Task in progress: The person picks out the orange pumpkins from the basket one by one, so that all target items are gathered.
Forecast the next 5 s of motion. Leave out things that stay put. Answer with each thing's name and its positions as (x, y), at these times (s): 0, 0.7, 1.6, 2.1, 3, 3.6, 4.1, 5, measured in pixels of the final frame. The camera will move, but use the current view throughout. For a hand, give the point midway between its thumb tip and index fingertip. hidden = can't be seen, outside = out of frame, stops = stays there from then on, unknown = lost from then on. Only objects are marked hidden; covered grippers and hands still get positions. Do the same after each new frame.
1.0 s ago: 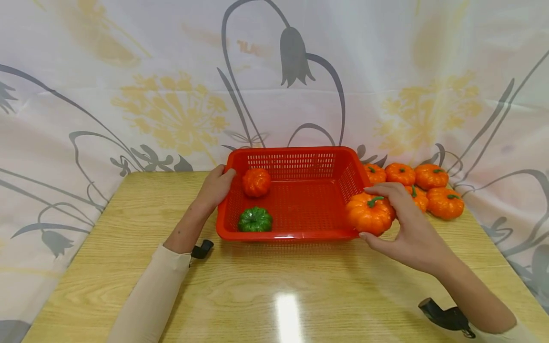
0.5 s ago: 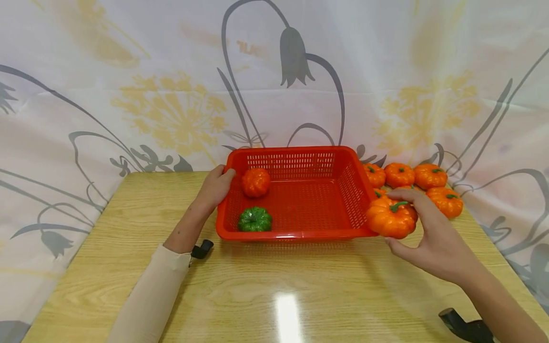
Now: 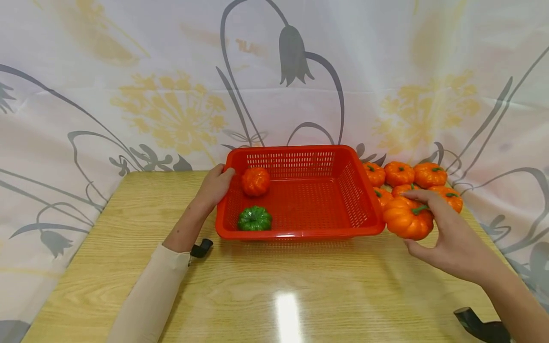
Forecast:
orange pumpkin: (408, 218) (401, 231) (390, 235) stops
right hand: (404, 220) (395, 232) (388, 235) (390, 233) (402, 219) (351, 176) (315, 153) (269, 169)

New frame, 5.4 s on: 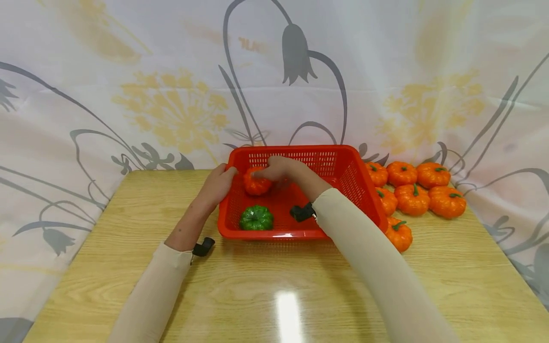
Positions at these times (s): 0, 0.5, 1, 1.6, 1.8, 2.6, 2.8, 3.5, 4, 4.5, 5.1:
orange pumpkin: (256, 181) (256, 183) (256, 186) (259, 183) (260, 178) (275, 178) (285, 182) (318, 196) (348, 200) (385, 205) (420, 210)
right hand: (263, 174) (261, 178) (255, 176) (257, 171) (259, 167) (281, 169) (292, 174) (324, 201) (354, 208) (392, 215) (426, 219)

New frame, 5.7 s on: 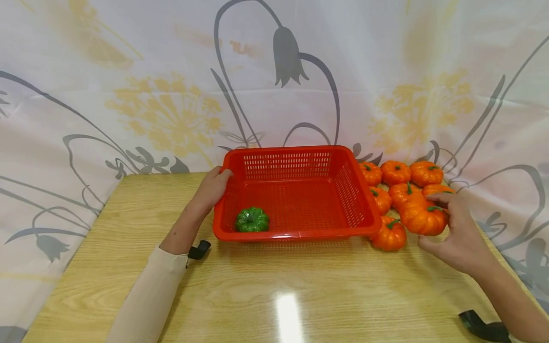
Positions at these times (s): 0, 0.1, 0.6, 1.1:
right hand: (423, 217) (421, 219) (421, 224) (421, 228)

